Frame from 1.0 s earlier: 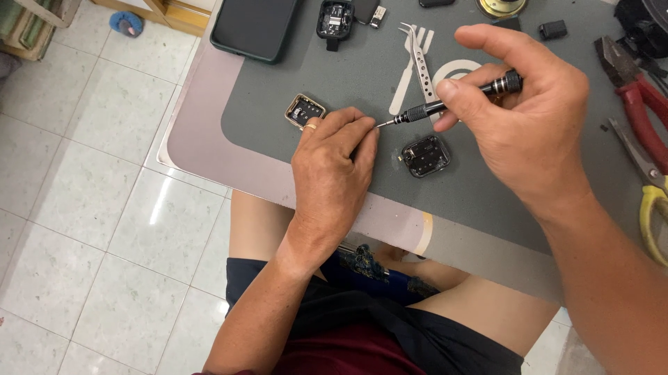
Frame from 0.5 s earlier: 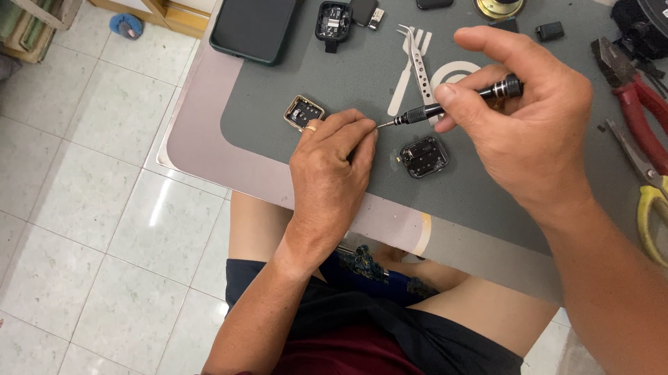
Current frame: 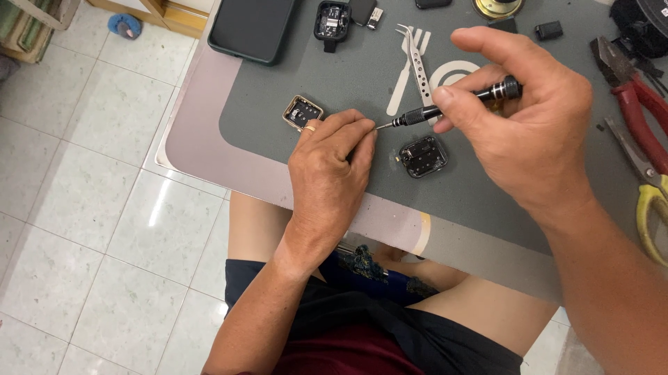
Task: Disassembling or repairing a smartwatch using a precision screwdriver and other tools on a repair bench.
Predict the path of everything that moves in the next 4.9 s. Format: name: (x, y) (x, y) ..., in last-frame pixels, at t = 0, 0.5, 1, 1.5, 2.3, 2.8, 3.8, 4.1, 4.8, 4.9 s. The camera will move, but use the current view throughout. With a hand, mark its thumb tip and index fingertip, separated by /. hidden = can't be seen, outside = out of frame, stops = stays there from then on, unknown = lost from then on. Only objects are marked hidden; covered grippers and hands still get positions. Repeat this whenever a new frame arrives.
black precision screwdriver: (450, 106) (450, 107) (443, 115) (502, 107) (489, 143) (469, 144) (439, 142) (434, 143) (422, 144) (427, 136)
left hand: (370, 126)/(372, 125) (372, 126)/(375, 126) (369, 127)/(373, 126) (412, 169)/(387, 129) (423, 178)/(411, 136) (424, 179)/(416, 140) (419, 176)/(414, 139) (417, 170)/(411, 147) (414, 172)/(414, 138) (415, 176)/(412, 143)
right hand: (441, 88)/(456, 40) (440, 96)/(452, 41) (430, 109)/(435, 54) (485, 92)/(489, 30) (474, 125)/(457, 92) (460, 135)/(435, 103) (422, 131)/(415, 122) (405, 124)/(415, 127) (428, 136)/(383, 119) (414, 121)/(402, 118)

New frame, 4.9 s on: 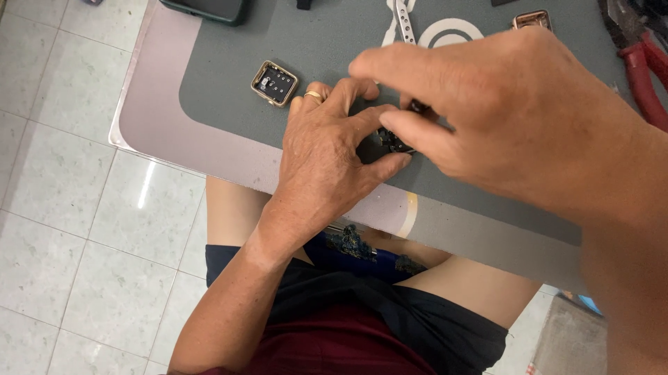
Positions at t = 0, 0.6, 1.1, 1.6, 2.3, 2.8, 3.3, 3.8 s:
left hand: (404, 154)/(401, 116) (406, 147)/(393, 125) (403, 147)/(394, 123) (400, 145)/(396, 120) (410, 145)/(403, 115) (412, 144)/(405, 113) (399, 146)/(388, 134) (407, 144)/(389, 133)
right hand: (401, 90)/(387, 87) (397, 107)/(364, 100) (417, 109)/(362, 101) (420, 116)/(363, 108) (411, 101)/(377, 94) (404, 109)/(394, 100) (421, 125)/(351, 112) (411, 103)/(390, 103)

